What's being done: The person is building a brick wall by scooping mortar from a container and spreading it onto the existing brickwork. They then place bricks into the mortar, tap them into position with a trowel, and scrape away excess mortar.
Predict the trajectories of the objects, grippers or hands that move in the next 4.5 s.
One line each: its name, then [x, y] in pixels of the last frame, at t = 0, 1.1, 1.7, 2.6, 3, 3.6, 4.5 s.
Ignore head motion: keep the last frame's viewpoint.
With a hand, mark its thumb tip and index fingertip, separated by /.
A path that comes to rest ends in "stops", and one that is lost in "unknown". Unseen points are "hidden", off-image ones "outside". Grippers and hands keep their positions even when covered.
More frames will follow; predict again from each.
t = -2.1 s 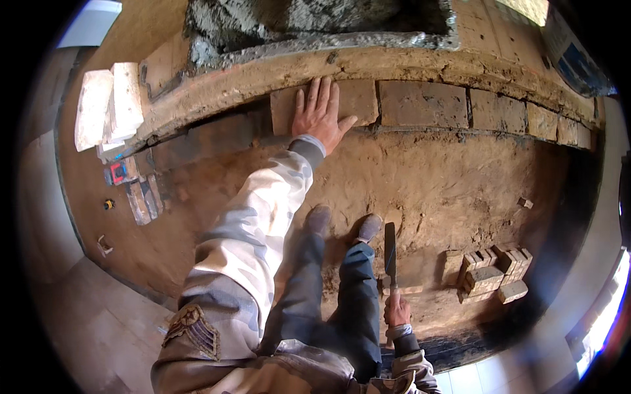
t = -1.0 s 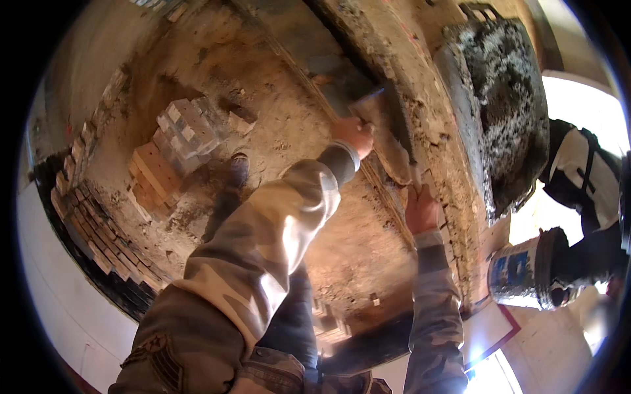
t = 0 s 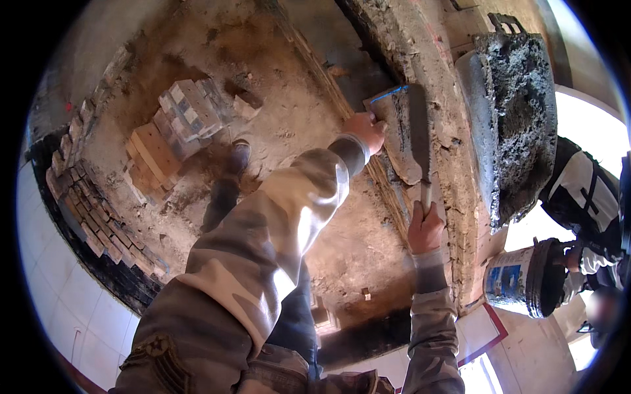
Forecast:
steel trowel with wooden handle: [422, 156] [435, 167] [455, 181] [439, 143] [421, 155] [422, 225] [336, 101]
left hand: [386, 127]/[381, 129] [378, 123]/[372, 124] [379, 123]/[372, 123] [378, 128]/[370, 132] [382, 125]/[375, 130] [378, 122]/[359, 91] [227, 193]/[220, 178]
right hand: [415, 202]/[419, 209] [421, 208]/[424, 213] [433, 212]/[435, 215] [425, 192]/[428, 200] [418, 197]/[422, 204] [371, 250]/[364, 245] [313, 143]/[292, 151]

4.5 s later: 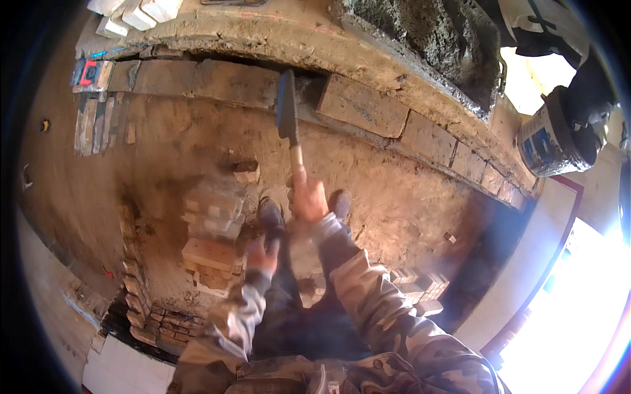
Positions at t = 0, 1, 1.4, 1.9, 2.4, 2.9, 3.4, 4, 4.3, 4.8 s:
steel trowel with wooden handle: [291, 128] [334, 147] [368, 150] [351, 160] [283, 114] [481, 86] [477, 46] [424, 30] [440, 25] [292, 137]
left hand: [279, 243]/[266, 237] [304, 286]/[287, 285] [301, 286]/[283, 286] [292, 276]/[277, 278] [274, 269]/[266, 271] [261, 284]/[258, 283] [277, 284]/[274, 286] [289, 277]/[283, 281] [280, 270]/[265, 270] [280, 270]/[262, 267]
right hand: [301, 168]/[293, 184] [349, 175]/[357, 177] [390, 172]/[403, 171] [381, 181]/[394, 174] [317, 138]/[332, 132] [503, 130]/[502, 137] [496, 78]/[495, 88] [416, 41]/[418, 58] [443, 41]/[436, 62] [313, 159]/[322, 177]

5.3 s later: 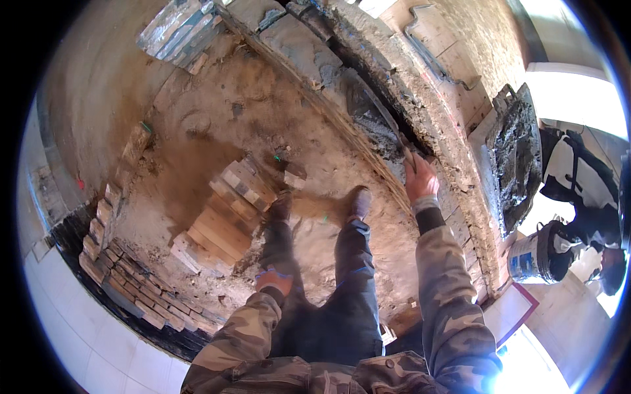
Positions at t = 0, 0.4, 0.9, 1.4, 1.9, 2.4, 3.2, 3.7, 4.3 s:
steel trowel with wooden handle: [388, 120] [370, 153] [363, 151] [331, 131] [386, 175] [389, 218] [307, 124] [334, 141] [342, 204]
left hand: [289, 277]/[270, 269] [281, 273]/[260, 261] [277, 276]/[258, 265] [274, 272]/[254, 262] [275, 276]/[255, 264] [282, 278]/[261, 266] [267, 270]/[248, 259] [266, 268]/[247, 255] [269, 263]/[256, 257]
right hand: [406, 162]/[411, 154] [359, 184]/[356, 194] [349, 167]/[334, 179] [325, 146]/[313, 167] [380, 193]/[364, 205] [378, 241]/[362, 252] [312, 148]/[314, 151] [334, 164]/[335, 168] [348, 222]/[351, 226]

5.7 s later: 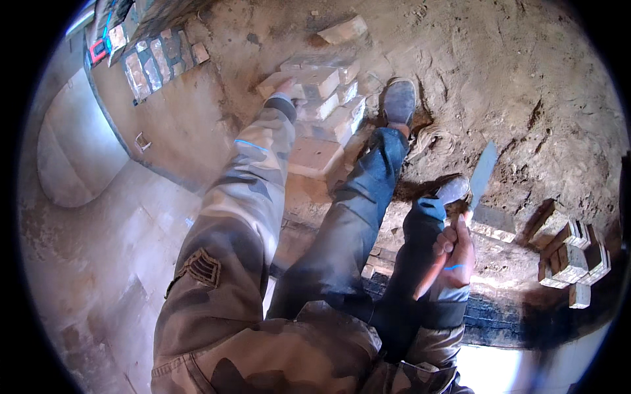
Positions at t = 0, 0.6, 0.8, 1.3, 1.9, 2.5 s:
steel trowel with wooden handle: [477, 189] [456, 171] [457, 170] [464, 165] [458, 170] [504, 148]
pale tan brick: [317, 67] [317, 67] [317, 67] [317, 70] [294, 76] [195, 75]
left hand: [290, 76]/[295, 86] [287, 151]/[282, 166] [291, 129]/[272, 134] [308, 78]/[312, 68] [270, 84]/[279, 68] [152, 101]/[185, 70]
right hand: [462, 218]/[459, 228] [441, 202]/[441, 211] [441, 203]/[440, 212] [449, 198]/[448, 209] [441, 213]/[440, 220] [504, 230]/[502, 252]

